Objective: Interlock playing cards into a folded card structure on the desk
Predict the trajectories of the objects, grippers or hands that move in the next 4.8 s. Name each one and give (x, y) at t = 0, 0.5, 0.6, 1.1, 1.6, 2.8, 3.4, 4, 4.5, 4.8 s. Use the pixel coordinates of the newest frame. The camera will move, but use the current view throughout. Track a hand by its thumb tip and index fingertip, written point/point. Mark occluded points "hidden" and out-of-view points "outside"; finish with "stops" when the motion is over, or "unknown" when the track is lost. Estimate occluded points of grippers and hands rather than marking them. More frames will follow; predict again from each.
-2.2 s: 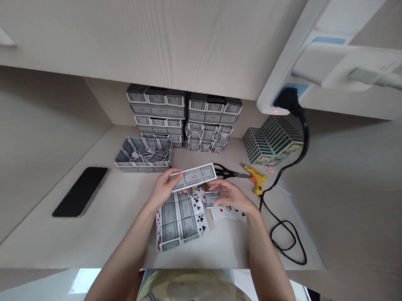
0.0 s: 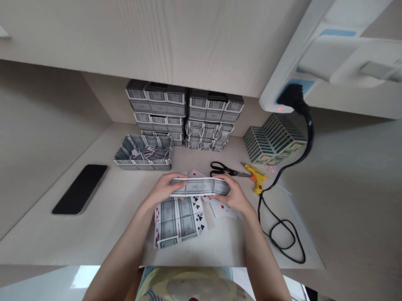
long folded card strip: (193, 186) (194, 188) (194, 189) (194, 191) (196, 192) (222, 180) (223, 191) (217, 202) stops
small folded card piece: (220, 186) (220, 190) (220, 190) (218, 193) (213, 194) (223, 201) (227, 211) (221, 218) stops
interlocked card panel: (178, 217) (178, 217) (178, 217) (178, 217) (178, 217) (178, 217) (183, 206) stops
left hand: (188, 184)/(189, 180) (190, 186)/(189, 182) (189, 186)/(188, 182) (190, 187)/(188, 184) (192, 188)/(189, 186) (182, 178)/(184, 180) (204, 216)/(201, 186) (208, 208)/(202, 189) (200, 207)/(201, 189) (199, 206)/(200, 189)
right hand: (214, 197)/(214, 178) (216, 201)/(213, 182) (216, 201)/(213, 181) (214, 204)/(210, 185) (207, 205)/(205, 184) (222, 186)/(213, 184) (224, 188)/(218, 188) (218, 196)/(218, 182) (214, 193)/(216, 177) (214, 193)/(215, 179)

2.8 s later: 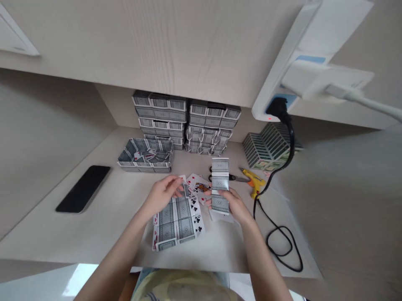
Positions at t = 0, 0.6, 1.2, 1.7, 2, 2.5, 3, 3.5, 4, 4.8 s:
long folded card strip: (220, 184) (220, 195) (215, 205) (212, 203) (213, 205) (212, 205) (211, 204) (210, 203) stops
small folded card piece: (220, 204) (223, 214) (218, 222) (215, 220) (216, 221) (214, 222) (213, 222) (213, 220) (214, 218) (211, 220)
interlocked card panel: (177, 219) (181, 207) (181, 206) stops
left hand: (181, 181)/(183, 182) (201, 219)/(199, 189) (206, 211)/(201, 192) (198, 210)/(199, 192) (197, 209)/(199, 192) (197, 209)/(199, 191) (198, 207)/(199, 190) (205, 235)/(201, 197) (203, 232)/(202, 198) (195, 224)/(194, 191)
right hand: (219, 189)/(210, 188) (221, 191)/(216, 192) (215, 200)/(216, 186) (212, 196)/(214, 181) (212, 196)/(214, 183) (209, 198)/(214, 182) (206, 205)/(215, 183) (208, 199)/(212, 182) stops

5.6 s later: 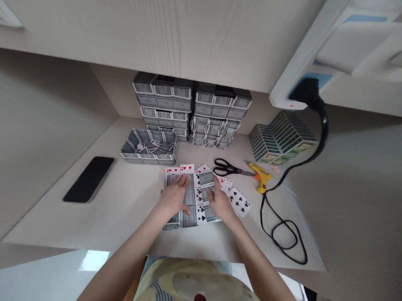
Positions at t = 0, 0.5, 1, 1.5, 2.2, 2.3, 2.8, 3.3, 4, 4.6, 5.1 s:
long folded card strip: (209, 196) (208, 198) (208, 197) (206, 198) (202, 197) (202, 197) (197, 199) (204, 194) (203, 193) (195, 192) (165, 202)
small folded card piece: (212, 213) (211, 215) (210, 215) (207, 216) (203, 215) (203, 215) hidden hidden hidden hidden hidden
interlocked card panel: (183, 197) (182, 198) (182, 198) (182, 199) (181, 198) (180, 198) (181, 197) (190, 207) (196, 214) (192, 220) (187, 204)
queen of clubs card: hidden hidden hidden hidden hidden hidden (206, 176) (206, 176) (206, 176) (206, 176) (214, 181)
left hand: (187, 214)/(189, 180) (188, 212)/(190, 181) (196, 207)/(191, 183) (196, 206)/(192, 185) (194, 205)/(192, 184) (195, 205)/(194, 184) (194, 210)/(198, 185) (192, 190)/(191, 174) (191, 188)/(193, 187) (186, 192)/(187, 191) (161, 201)/(154, 187)
right hand: (209, 190)/(214, 176) (208, 190)/(213, 176) (208, 190)/(214, 176) (206, 191)/(212, 177) (203, 191)/(209, 178) (203, 190)/(209, 177) (194, 193)/(193, 181) (214, 201)/(207, 188) (211, 196)/(208, 189) (210, 185)/(209, 184) (213, 186)/(215, 176)

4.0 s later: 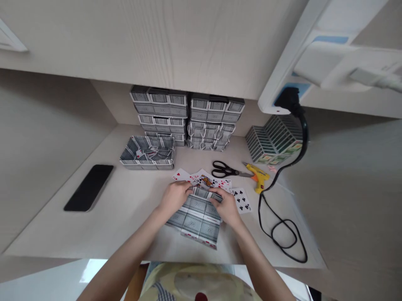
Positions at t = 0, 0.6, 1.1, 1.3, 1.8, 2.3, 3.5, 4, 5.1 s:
long folded card strip: (202, 196) (194, 196) (165, 207) (164, 210) (165, 213) (168, 222) (179, 220) (193, 215) (184, 219)
interlocked card panel: (196, 217) (192, 224) (187, 207) (188, 208) (183, 197) (185, 200) (190, 196) (193, 191) (187, 195)
queen of clubs card: (205, 180) (205, 180) (213, 184) (212, 182) (208, 182) (213, 178) (215, 169) (211, 176) (214, 172)
eight of diamonds card: hidden hidden hidden hidden hidden hidden hidden (204, 165) (191, 181)
left hand: (190, 191)/(192, 191) (185, 195)/(186, 195) (161, 206)/(154, 193) (161, 207)/(159, 196) (170, 218)/(171, 211) (183, 213)/(187, 208) (198, 213)/(204, 191) (206, 189)/(210, 181) (189, 176)/(191, 174)
right hand: (210, 198)/(207, 192) (209, 188)/(207, 187) (212, 189)/(214, 178) (212, 189)/(215, 175) (211, 189)/(213, 175) (214, 185)/(218, 174) (219, 177)/(219, 171) (213, 186)/(215, 175) (213, 182)/(218, 171)

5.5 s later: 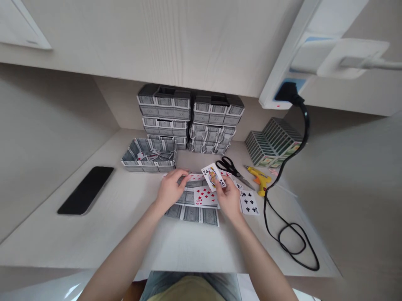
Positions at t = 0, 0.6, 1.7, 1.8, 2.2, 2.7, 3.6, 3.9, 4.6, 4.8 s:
queen of clubs card: (214, 176) (215, 176) (209, 183) (209, 183) (210, 182) (210, 183) stops
eight of diamonds card: (194, 177) (194, 173) (201, 187) (201, 187) stops
left hand: (189, 177)/(190, 176) (184, 170)/(182, 170) (196, 185)/(188, 192) (195, 185)/(189, 193) (196, 184)/(192, 192) (196, 183)/(191, 194) (196, 183)/(189, 197) (196, 183)/(192, 195) (201, 187)/(203, 184) (201, 185)/(202, 185)
right hand: (217, 182)/(216, 178) (216, 182)/(217, 175) (209, 187)/(208, 188) (208, 188)/(208, 187) (207, 189)/(208, 187) (207, 189)/(208, 188) stops

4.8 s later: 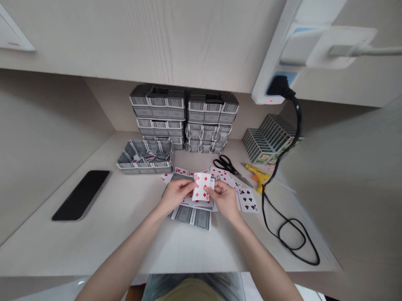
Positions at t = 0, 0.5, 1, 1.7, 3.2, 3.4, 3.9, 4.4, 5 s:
left hand: (198, 185)/(199, 185) (197, 184)/(195, 191) (196, 184)/(189, 194) (199, 187)/(202, 187) (191, 182)/(193, 191) (196, 185)/(191, 198) (198, 188)/(192, 197) (195, 185)/(192, 193) (191, 185)/(187, 197)
right hand: (205, 189)/(208, 189) (205, 190)/(211, 192) (203, 193)/(203, 191) (208, 188)/(208, 186) (205, 189)/(205, 185) (206, 188)/(205, 184) (205, 188)/(206, 185) (200, 194)/(201, 192) (200, 195)/(201, 195)

